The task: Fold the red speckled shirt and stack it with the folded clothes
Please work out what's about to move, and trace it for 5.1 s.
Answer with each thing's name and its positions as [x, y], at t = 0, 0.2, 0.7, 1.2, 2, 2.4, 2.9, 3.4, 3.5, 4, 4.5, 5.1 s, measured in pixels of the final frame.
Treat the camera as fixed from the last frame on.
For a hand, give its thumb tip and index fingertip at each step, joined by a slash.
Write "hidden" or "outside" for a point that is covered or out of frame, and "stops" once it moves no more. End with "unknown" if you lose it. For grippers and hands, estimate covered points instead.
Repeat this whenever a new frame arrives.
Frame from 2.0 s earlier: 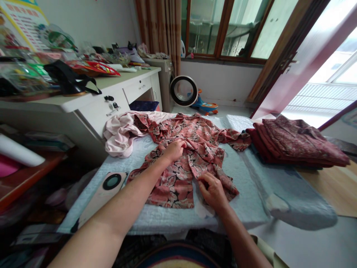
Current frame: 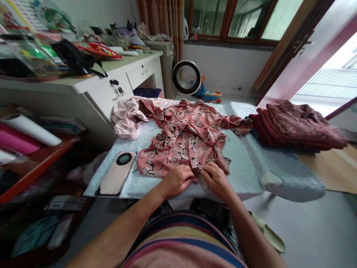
left hand: [193, 180]/[193, 182] [194, 184]/[196, 186] [190, 182]/[196, 182] [190, 183]/[196, 181] [197, 182]/[196, 178] [197, 183]/[200, 178] [196, 182]/[199, 178] [196, 182]/[199, 178] [196, 182]/[199, 178] [196, 182]/[195, 180] [171, 165]/[173, 164] [142, 153]/[143, 152]
right hand: [201, 171]/[199, 175] [201, 172]/[199, 173] [201, 181]/[196, 185] [198, 185]/[196, 185] [222, 158]/[222, 159] [241, 158]/[240, 158] [260, 172]/[256, 170] [246, 164]/[243, 165] [251, 165]/[249, 168] [209, 168]/[204, 168] [196, 177]/[194, 173] [195, 179]/[195, 174]

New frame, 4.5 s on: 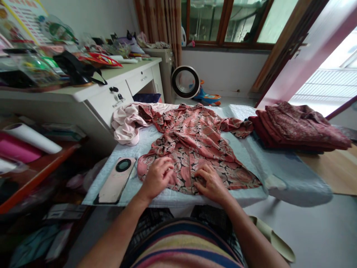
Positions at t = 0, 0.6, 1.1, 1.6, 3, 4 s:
left hand: [170, 170]/[173, 170] [141, 159]/[142, 158] [136, 170]/[136, 165] unknown
right hand: [196, 183]/[195, 179] [195, 184]/[195, 179] [195, 185]/[194, 178] [194, 187]/[194, 178] [212, 145]/[211, 144] [247, 173]/[240, 174]

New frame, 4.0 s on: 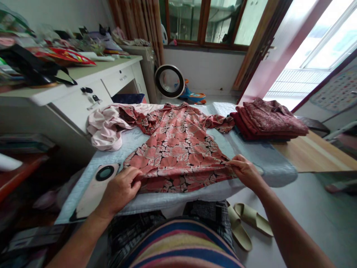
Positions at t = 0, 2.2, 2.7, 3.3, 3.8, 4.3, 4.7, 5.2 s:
right hand: [231, 165]/[225, 166] [217, 139]/[218, 142] [215, 143]/[219, 143] [203, 128]/[206, 131] [215, 122]/[215, 123] [211, 129]/[211, 131] [210, 131]/[214, 130] [221, 139]/[222, 140]

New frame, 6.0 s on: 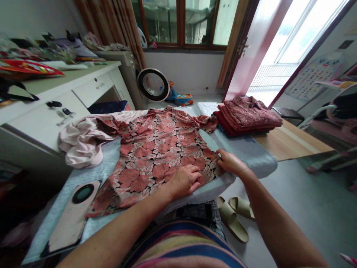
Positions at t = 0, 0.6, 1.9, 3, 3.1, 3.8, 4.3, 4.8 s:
left hand: [200, 185]/[201, 182] [219, 171]/[220, 172] [214, 165]/[218, 161] [159, 191]/[166, 189] [160, 187]/[165, 185] [156, 189]/[162, 189] [164, 197]/[172, 195] [167, 198]/[172, 199]
right hand: [220, 161]/[216, 155] [225, 166]/[223, 162] [219, 160]/[217, 160] [229, 168]/[224, 167] [229, 168]/[224, 166] [186, 187]/[183, 184] [190, 191]/[188, 187] [218, 164]/[215, 162]

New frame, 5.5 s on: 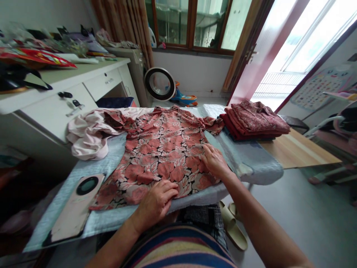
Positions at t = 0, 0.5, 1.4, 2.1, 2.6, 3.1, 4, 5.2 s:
red floral patterned shirt: [166, 151] [170, 150] stops
pale pink smartphone: [76, 207] [76, 207] [76, 207] [76, 207] [76, 207] [76, 207] [68, 205] [64, 210]
left hand: [170, 199]/[179, 196] [151, 199]/[164, 191] [90, 200]/[99, 199] [119, 184]/[115, 170] [114, 172]/[113, 173] [97, 176]/[99, 170] [98, 182]/[93, 180] [115, 182]/[112, 185]

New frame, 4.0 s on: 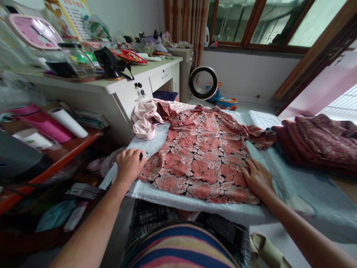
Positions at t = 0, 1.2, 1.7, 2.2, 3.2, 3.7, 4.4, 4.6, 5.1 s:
left hand: [146, 158]/[142, 155] [157, 163]/[155, 164] [152, 164]/[155, 165] [158, 164]/[161, 161] [163, 166]/[166, 161] [163, 171]/[164, 172] [180, 181]/[181, 184] [183, 169]/[183, 173] [202, 200]/[203, 194]
right hand: [243, 168]/[246, 160] [243, 168]/[246, 161] [243, 168]/[245, 161] [275, 164]/[268, 162] [260, 182]/[256, 175] [253, 185]/[249, 183] [237, 195]/[236, 198] [239, 188]/[235, 190] [221, 193]/[220, 195]

